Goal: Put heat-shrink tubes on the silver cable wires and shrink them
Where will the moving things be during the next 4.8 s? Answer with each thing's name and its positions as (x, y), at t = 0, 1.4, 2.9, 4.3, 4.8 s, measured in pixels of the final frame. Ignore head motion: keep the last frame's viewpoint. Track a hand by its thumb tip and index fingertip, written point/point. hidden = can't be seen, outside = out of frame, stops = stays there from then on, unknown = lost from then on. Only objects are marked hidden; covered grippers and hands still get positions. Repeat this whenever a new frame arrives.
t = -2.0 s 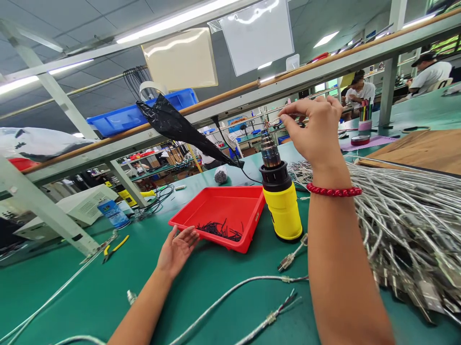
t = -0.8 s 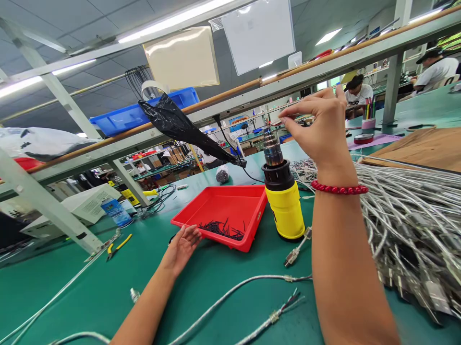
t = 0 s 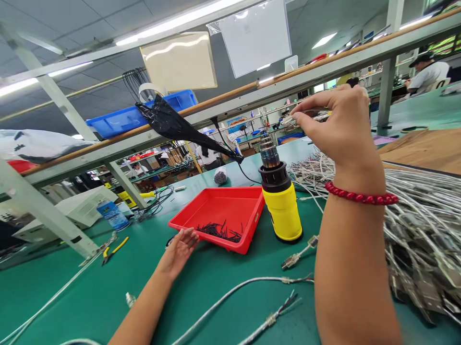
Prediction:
silver braided cable: (310, 114) (314, 114) (301, 137) (278, 135) (277, 136)
right hand: (296, 114)/(291, 117) (302, 116)/(297, 115) (295, 139)/(306, 154) (272, 132)/(275, 143) (272, 131)/(276, 144)

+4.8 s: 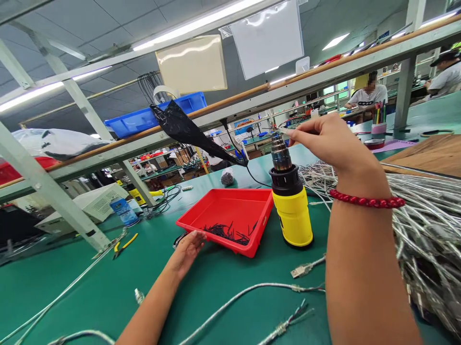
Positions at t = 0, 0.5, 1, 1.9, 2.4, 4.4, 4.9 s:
silver braided cable: (292, 137) hidden hidden (252, 202) (238, 211) hidden hidden
left hand: (199, 232)/(200, 233) (200, 231)/(202, 235) (198, 232)/(210, 238) (163, 221)/(169, 227) (150, 227)/(166, 221) (171, 240)/(190, 231) (167, 238)/(181, 234)

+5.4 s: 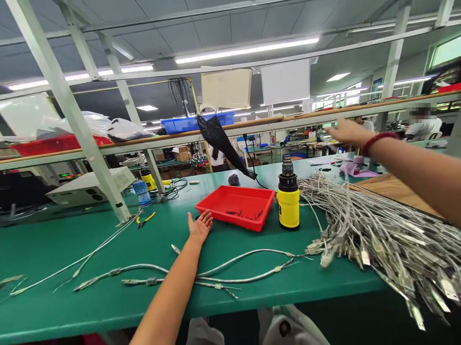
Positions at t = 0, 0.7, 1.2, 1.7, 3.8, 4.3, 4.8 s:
left hand: (191, 213)/(209, 210) (200, 212)/(215, 208) (200, 213)/(213, 212) (221, 217)/(220, 228) (202, 227)/(206, 219) (201, 229)/(203, 223) (195, 225)/(196, 218)
right hand: (326, 120)/(330, 121) (322, 241)/(318, 240) (319, 253)/(309, 246) (246, 229)/(245, 217) (246, 229)/(256, 232) unknown

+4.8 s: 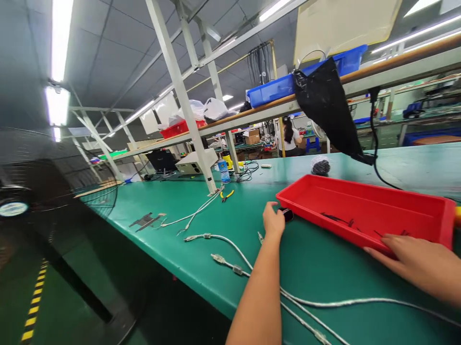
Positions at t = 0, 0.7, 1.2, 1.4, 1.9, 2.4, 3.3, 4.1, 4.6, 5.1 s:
silver braided cable: (331, 305) (331, 305) (331, 305) (352, 304) (315, 253) (330, 238) (351, 336) outside outside outside
black heat-shrink tube: hidden hidden hidden hidden hidden hidden hidden (386, 213) (377, 217) (374, 219)
left hand: (278, 212)/(279, 204) (273, 205)/(275, 203) (349, 248)/(340, 254) (382, 306)/(356, 290) (342, 231)/(332, 235) (350, 230)/(352, 235) (355, 230)/(356, 234) (360, 234)/(370, 244) (353, 224)/(369, 238) (364, 241)/(376, 234)

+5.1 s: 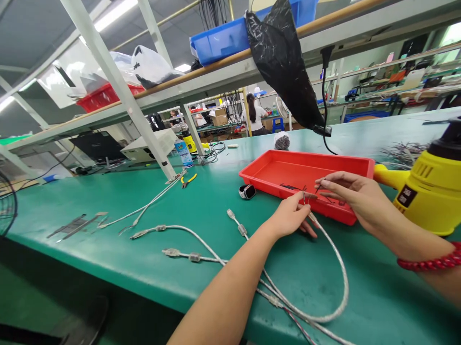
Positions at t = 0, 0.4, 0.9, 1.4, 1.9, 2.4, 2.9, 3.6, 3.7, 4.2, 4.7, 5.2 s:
black heat-shrink tube: (319, 185) (319, 187) (315, 192) (313, 189) (311, 194) (311, 192) (312, 195) (314, 191) (314, 191) (314, 191) (311, 195) (315, 190)
left hand: (311, 207)/(320, 199) (309, 205)/(322, 199) (312, 200)/(312, 196) (311, 198)/(313, 196) (319, 204)/(318, 203) (318, 201)/(318, 202) (317, 201)/(321, 205) (318, 199)/(327, 200) (317, 202)/(327, 201) (316, 199)/(319, 197) (316, 202)/(312, 202) (318, 197)/(314, 198)
right hand: (321, 183)/(323, 182) (319, 183)/(323, 183) (313, 190)/(315, 182) (312, 192)/(312, 191) (311, 194)/(312, 194) (312, 193)/(314, 193) (311, 196)/(314, 195) (314, 191)/(314, 194) unknown

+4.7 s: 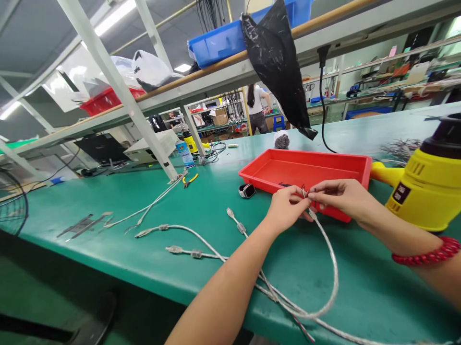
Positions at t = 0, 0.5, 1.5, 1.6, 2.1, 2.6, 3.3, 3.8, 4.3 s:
silver braided cable: (323, 311) (320, 309) (318, 310) (320, 308) (314, 310) (312, 308) (313, 309) (311, 311) (310, 307)
black heat-shrink tube: (307, 194) (311, 189) (312, 188) (312, 190) (310, 186) (314, 191) (321, 186) (317, 179) (320, 178)
left hand: (313, 200)/(309, 200) (314, 196)/(310, 196) (319, 196)/(312, 195) (322, 201)/(315, 197) (318, 195)/(312, 198) (317, 195)/(312, 202) (318, 198)/(309, 201) (321, 199)/(311, 203) (311, 195)/(312, 190)
right hand: (306, 199)/(310, 196) (310, 187)/(310, 184) (313, 189)/(312, 189) (313, 190)/(312, 189) (313, 189)/(311, 187) (313, 187)/(315, 190) (324, 174)/(320, 169) (322, 175)/(318, 176) (323, 173)/(319, 174)

